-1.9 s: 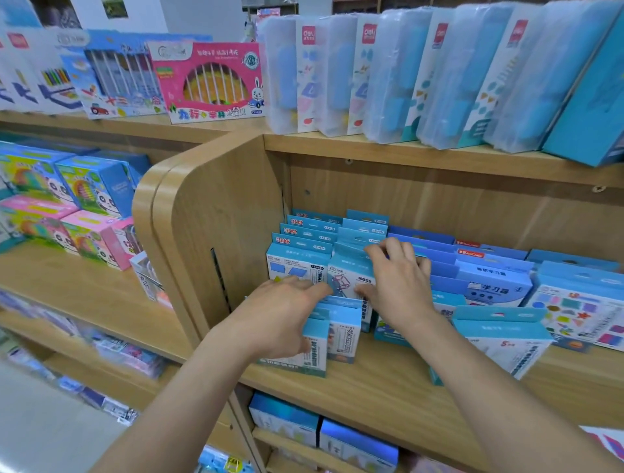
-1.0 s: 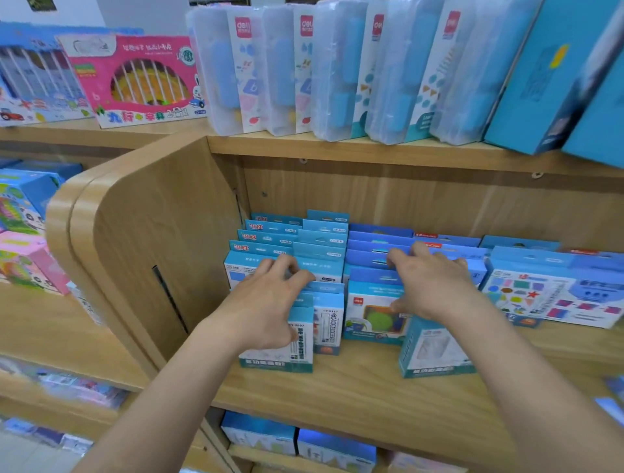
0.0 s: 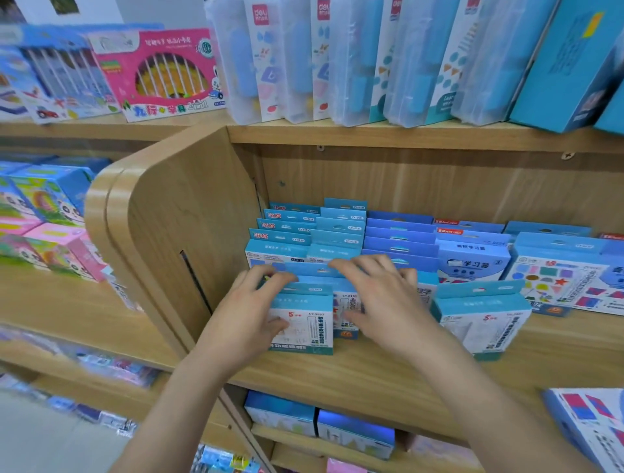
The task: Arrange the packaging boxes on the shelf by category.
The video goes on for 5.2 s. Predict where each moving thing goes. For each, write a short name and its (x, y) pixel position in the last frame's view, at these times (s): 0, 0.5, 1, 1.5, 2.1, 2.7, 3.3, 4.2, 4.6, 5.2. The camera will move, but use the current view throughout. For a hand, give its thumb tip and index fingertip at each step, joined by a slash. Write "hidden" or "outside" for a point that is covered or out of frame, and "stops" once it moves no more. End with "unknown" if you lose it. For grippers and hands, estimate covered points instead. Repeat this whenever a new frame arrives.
teal and white function ruler box: (297, 320) (288, 334) (348, 340) (363, 336) (346, 333) stops
teal and white function ruler box: (482, 320) (482, 320) (482, 320) (482, 320) (482, 320) (482, 320) (482, 320) (482, 320) (482, 320) (604, 359)
light blue box with colorful shapes: (336, 297) (375, 286) (569, 286) outside outside (593, 300) (561, 289) stops
left hand: (286, 322)/(294, 273) (281, 347)/(272, 303) (339, 343)/(336, 294) (361, 347)/(370, 294) (453, 349)/(471, 305) (576, 334)/(520, 282) (539, 298)/(514, 272) (592, 338)/(601, 281) (480, 363)/(490, 342) (426, 343)/(435, 317)
right hand: (339, 305)/(327, 255) (389, 264)/(414, 229) outside/(602, 255) outside outside (594, 317)/(604, 278) (585, 304)/(582, 276) outside (558, 329)/(561, 291) (524, 309)/(535, 292)

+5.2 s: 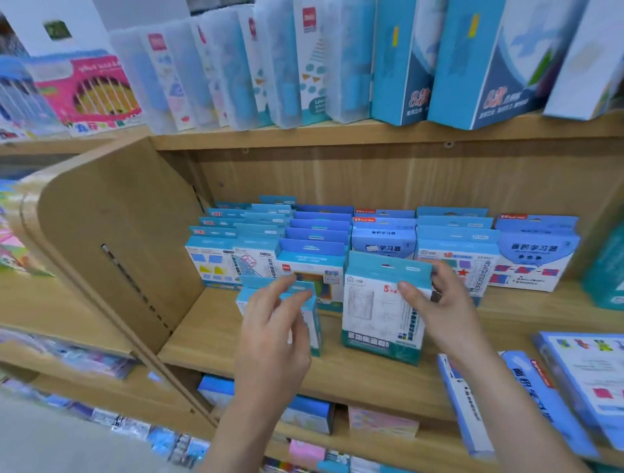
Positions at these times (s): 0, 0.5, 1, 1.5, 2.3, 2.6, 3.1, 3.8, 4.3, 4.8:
teal and white function ruler box: (385, 307) (420, 325) (517, 358) outside outside outside stops
blue and white area learning box: (512, 402) (512, 402) (512, 402) (486, 378) (474, 385) (474, 385) (474, 385) (474, 385) (474, 385) (486, 379)
blue and white area learning box: (588, 380) (588, 380) (588, 380) (588, 380) outside outside outside (580, 257) outside outside
left hand: (297, 310)/(306, 289) (407, 332)/(389, 305) (511, 370)/(483, 334) (540, 434)/(529, 382) (609, 307)/outside (615, 312)/outside (542, 290)/(536, 266) (452, 278)/(415, 239) (456, 276)/(421, 238) (504, 436)/(460, 333)
right hand: (399, 282)/(407, 266) (459, 293)/(454, 260) (598, 384)/(570, 336) outside outside outside (621, 325)/outside (539, 274)/(548, 257) (556, 287)/(582, 261) (532, 379)/(525, 340)

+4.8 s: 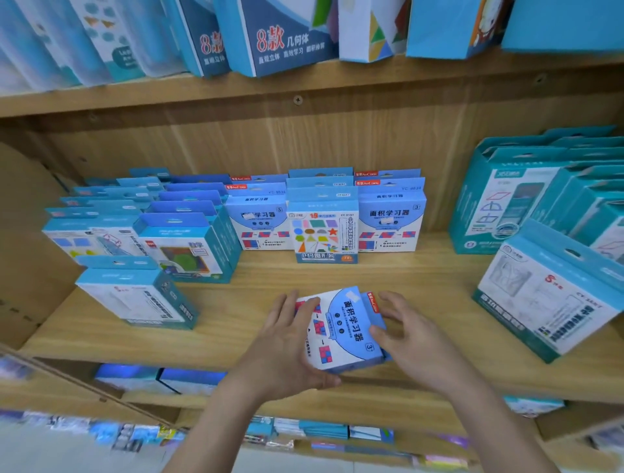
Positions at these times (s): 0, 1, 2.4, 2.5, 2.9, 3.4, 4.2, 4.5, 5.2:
light blue box with colorful shapes: (324, 229) (324, 229) (304, 298) (297, 297) (288, 293) (317, 331) (332, 304) (333, 303) (324, 298)
light blue box with colorful shapes: (321, 188) (321, 188) (314, 275) (306, 272) (301, 265) (329, 298) (340, 266) (341, 265) (328, 252)
light blue box with colorful shapes: (321, 173) (321, 173) (320, 208) (319, 210) (316, 167) (321, 234) (342, 243) (343, 246) (329, 231)
blue and white area learning box: (341, 330) (400, 231) (374, 203) (374, 203) (374, 203) (374, 203) (389, 223) (345, 222) (317, 209)
blue and white area learning box: (390, 216) (390, 216) (390, 216) (390, 216) (390, 216) (390, 216) (389, 182) (351, 185) (318, 188)
blue and white area learning box: (387, 176) (387, 176) (387, 176) (387, 176) (387, 176) (387, 176) (387, 173) (352, 175) (319, 175)
left hand: (341, 378)/(316, 290) (337, 261)/(325, 204) (288, 297)/(309, 258) (281, 297)/(301, 257) (278, 294)/(296, 254) (306, 324)/(325, 276) (333, 307)/(347, 216) (334, 306)/(347, 217) (327, 309)/(296, 213)
right hand: (369, 325)/(372, 290) (413, 234)/(422, 207) (329, 186)/(317, 164) (326, 192)/(323, 176) (318, 159)/(323, 137) (316, 236)/(322, 209) (399, 177)/(398, 186) (369, 180)/(363, 190) (376, 290)/(365, 222)

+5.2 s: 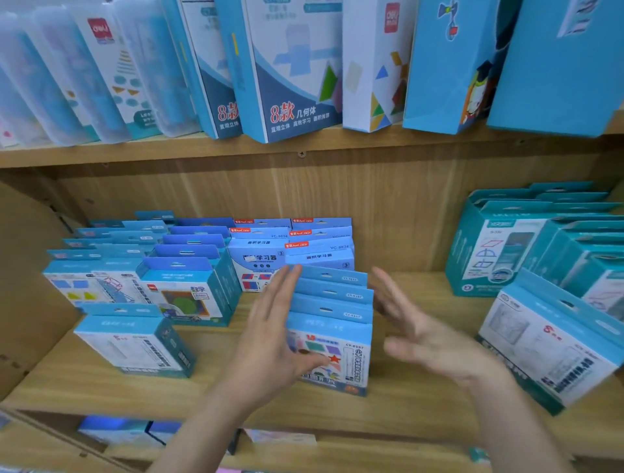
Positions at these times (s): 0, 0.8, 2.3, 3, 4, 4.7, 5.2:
teal and white function ruler box: (134, 341) (134, 341) (134, 341) (134, 341) (134, 341) (151, 337) (229, 351)
teal and white function ruler box: (548, 341) (548, 341) (548, 341) (550, 344) (338, 345) (239, 344) (254, 341)
light blue box with colorful shapes: (330, 349) (410, 300) (389, 271) stops
light blue box with colorful shapes: (332, 300) (410, 259) (388, 230) stops
light blue box with colorful shapes: (333, 280) (410, 243) (386, 217) stops
blue and white area learning box: (320, 257) (320, 257) (325, 271) (319, 270) stops
left hand: (332, 360)/(303, 264) (412, 322)/(386, 267) (319, 288)/(302, 248) (466, 362)/(476, 335) (274, 341)/(275, 317) (119, 351)/(116, 326) (190, 353)/(196, 327)
right hand: (383, 346)/(368, 271) (407, 323)/(435, 265) (403, 300)/(417, 277) (566, 353)/(584, 298) (351, 325)/(366, 294) (257, 339)/(270, 307) (274, 329)/(276, 300)

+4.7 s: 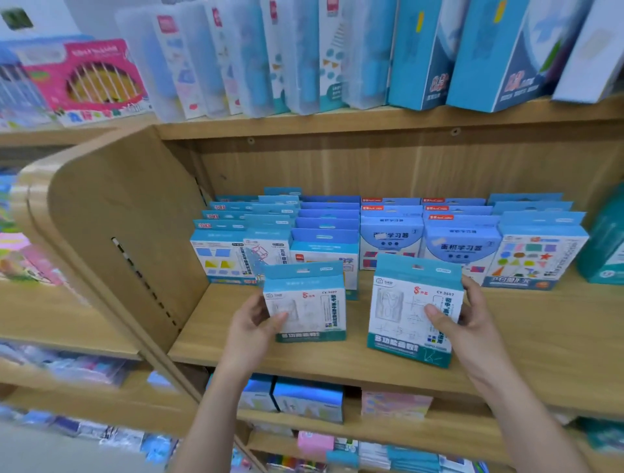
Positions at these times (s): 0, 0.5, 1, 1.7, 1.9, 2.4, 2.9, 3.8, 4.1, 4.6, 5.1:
teal and white function ruler box: (306, 302) (380, 320) (416, 325) (437, 312) (389, 302) (368, 308) (318, 302) (315, 305) (318, 301) (332, 302) (310, 299)
teal and white function ruler box: (415, 310) (432, 308) (434, 297) (472, 295) (480, 295) (387, 275) (321, 270) (332, 259) stops
blue and white area learning box with sticker: (390, 239) (390, 239) (390, 239) (390, 239) (390, 239) (390, 239) (390, 239) (389, 243) (390, 233) (425, 198) (470, 322)
blue and white area learning box: (391, 202) (391, 202) (391, 202) (391, 202) (391, 202) (391, 202) (391, 202) (374, 211) (375, 202) (413, 165) (461, 280)
left hand: (286, 312)/(283, 290) (350, 319)/(352, 295) (392, 312)/(385, 293) (418, 317)/(409, 288) (373, 317)/(363, 290) (351, 318)/(339, 282) (307, 319)/(301, 283) (309, 306)/(292, 243) (309, 300)/(301, 242) (345, 303)/(339, 239) (462, 328)/(438, 266)
right hand: (426, 308)/(441, 277) (444, 298)/(449, 271) (434, 321)/(459, 273) (502, 279)/(487, 273) (524, 269)/(507, 269) (415, 259)/(403, 258) (356, 269)/(340, 262) (384, 244)/(387, 208) (388, 237)/(384, 202) (424, 213)/(441, 153) (454, 317)/(451, 256)

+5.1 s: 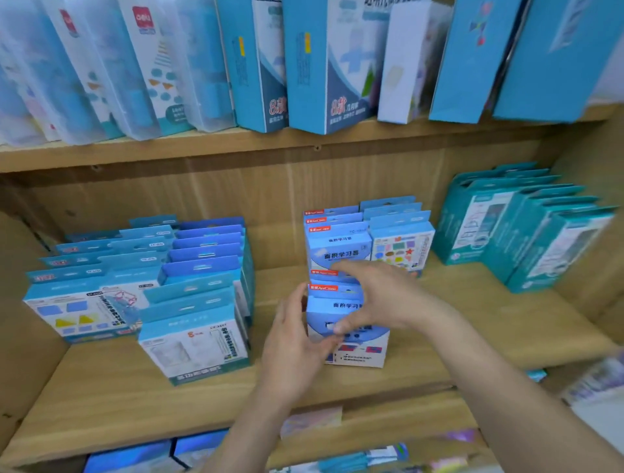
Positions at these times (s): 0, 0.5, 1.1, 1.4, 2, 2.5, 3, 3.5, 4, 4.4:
teal and white function ruler box: (193, 339) (193, 339) (193, 339) (193, 339) (193, 339) (193, 339) (202, 348) (280, 342) (289, 334) (289, 310)
teal and white function ruler box: (193, 295) (193, 295) (193, 295) (193, 295) (193, 295) (193, 295) (211, 312) (278, 316) (296, 296) (301, 275)
blue and white area learning box with sticker: (349, 330) (345, 340) (352, 339) (358, 323) (350, 281) stops
blue and white area learning box: (336, 291) (368, 282) (370, 296) (363, 280) (346, 242) stops
left hand: (343, 337)/(314, 281) (319, 354)/(318, 323) (326, 348)/(328, 315) (347, 338)/(322, 294) (339, 301)/(314, 268) (328, 305)/(297, 261) (188, 355)/(179, 300) (274, 349)/(256, 302) (294, 336)/(293, 275) (290, 310)/(293, 257)
right hand: (331, 330)/(326, 269) (392, 264)/(386, 264) (386, 277)/(385, 278) (394, 300)/(380, 277) (371, 287)/(373, 259) (364, 300)/(386, 277) (237, 364)/(245, 289) (283, 366)/(290, 300) (335, 309)/(318, 264) (337, 275)/(310, 254)

